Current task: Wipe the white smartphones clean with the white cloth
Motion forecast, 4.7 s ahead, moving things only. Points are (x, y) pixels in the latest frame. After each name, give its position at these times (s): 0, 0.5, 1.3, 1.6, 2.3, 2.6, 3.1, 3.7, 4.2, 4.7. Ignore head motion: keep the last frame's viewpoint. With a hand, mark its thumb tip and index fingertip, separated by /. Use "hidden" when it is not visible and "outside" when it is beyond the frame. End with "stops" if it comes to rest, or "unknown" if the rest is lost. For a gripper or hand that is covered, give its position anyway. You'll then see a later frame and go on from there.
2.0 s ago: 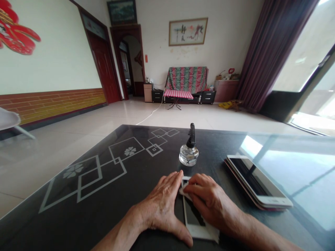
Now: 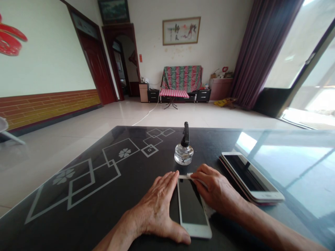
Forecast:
white cloth: (206, 204) (215, 216) (214, 237) (195, 221) (204, 205) (204, 209) (205, 229) (204, 229) (196, 230) (202, 212)
right hand: (195, 179)/(191, 181) (202, 189)/(197, 191) (209, 213)/(207, 218) (209, 231)/(203, 231) (197, 185)/(190, 184) (200, 192)/(189, 190) (194, 206)/(188, 211) (191, 197)/(187, 203) (192, 215)/(189, 224) (189, 186)/(184, 189)

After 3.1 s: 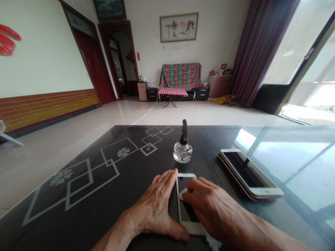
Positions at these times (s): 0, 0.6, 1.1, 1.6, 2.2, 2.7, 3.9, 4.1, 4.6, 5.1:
white cloth: (204, 227) (204, 227) (196, 228) (201, 210) (192, 222) (206, 203) (210, 218) (212, 235) (202, 200) (201, 199)
right hand: (193, 204)/(187, 209) (191, 195)/(186, 201) (191, 213)/(188, 223) (188, 184)/(184, 187) (204, 225)/(204, 241) (195, 178)/(190, 182) (196, 187)/(196, 195) (201, 210)/(200, 217) (193, 176)/(188, 177) (192, 174)/(188, 173)

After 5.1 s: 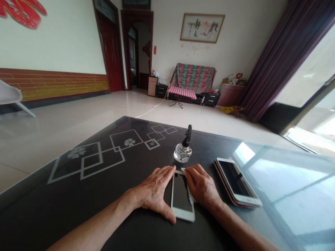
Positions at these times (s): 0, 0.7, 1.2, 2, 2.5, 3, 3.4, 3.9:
small white smartphone: (182, 193) (182, 191) (181, 192) (181, 192) (178, 190) (177, 182) (177, 183) (178, 177)
white cloth: (191, 193) (191, 188) (195, 200) (196, 206) (199, 205) (203, 204) (204, 200) (206, 195)
right hand: (187, 172)/(184, 170) (192, 171)/(189, 172) (193, 179)/(191, 182) (194, 180)/(191, 182) (194, 179)/(190, 181) (200, 178)/(197, 181) (202, 176)/(197, 177) (206, 172)/(199, 172)

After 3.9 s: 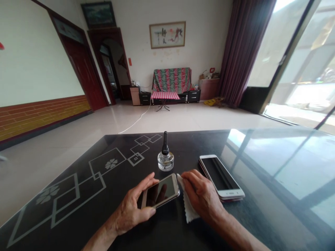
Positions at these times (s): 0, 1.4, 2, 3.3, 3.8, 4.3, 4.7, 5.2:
small white smartphone: (161, 192) (159, 194) (156, 197) (155, 200) (156, 202) (155, 200) (156, 200) (155, 197)
white cloth: (188, 204) (181, 213) (178, 215) (180, 216) (182, 214) (183, 215) stops
left hand: (152, 210)/(154, 174) (157, 214)/(158, 178) (155, 217)/(160, 188) (151, 221)/(160, 193) (150, 222)/(161, 195) (151, 221)/(159, 194) (152, 223)/(159, 194) (151, 220)/(158, 192)
right hand: (185, 179)/(180, 180) (178, 187)/(172, 188) (175, 191)/(171, 192) (176, 193)/(168, 189) (178, 190)/(171, 186) (177, 192)/(170, 188) (176, 194)/(167, 189) (176, 193)/(170, 195)

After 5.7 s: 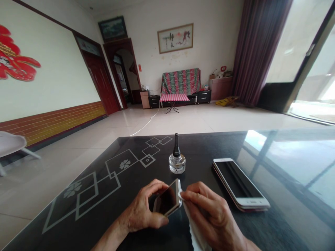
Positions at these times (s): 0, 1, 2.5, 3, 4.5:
small white smartphone: (167, 200) (169, 202) (172, 194) (163, 194) (162, 202)
white cloth: (195, 224) (195, 223) (186, 195) (171, 207) (172, 202)
left hand: (164, 222)/(170, 194) (167, 223)/(172, 196) (177, 219)/(176, 190) (165, 202)/(168, 183) (163, 207)/(172, 189)
right hand: (188, 203)/(179, 198) (190, 201)/(180, 196) (181, 177)/(180, 174) (171, 193)/(167, 185) (177, 188)/(169, 181)

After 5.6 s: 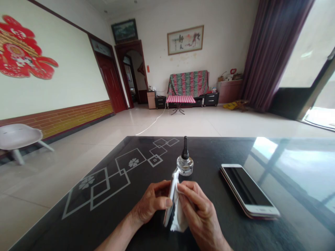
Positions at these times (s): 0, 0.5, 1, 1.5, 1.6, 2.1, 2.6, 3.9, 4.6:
small white smartphone: (171, 199) (171, 200) (176, 199) (175, 195) (173, 192) (179, 198) (177, 201) (170, 218) (171, 224)
white cloth: (178, 208) (180, 205) (184, 204) (186, 202) (190, 204) (196, 194) (192, 197) (218, 223) (218, 223)
left hand: (173, 203)/(181, 187) (174, 205)/(182, 189) (176, 207)/(181, 190) (176, 204)/(178, 189) (176, 202)/(176, 187) (176, 215)/(175, 193) (179, 220)/(174, 195) (169, 214)/(165, 221) (166, 218)/(168, 214)
right hand: (182, 195)/(175, 185) (184, 193)/(177, 184) (185, 191)/(180, 183) (187, 186)/(183, 182) (188, 186)/(185, 184) (196, 182)/(194, 178) (193, 184)/(189, 179) (194, 237)/(182, 218) (191, 244)/(178, 228)

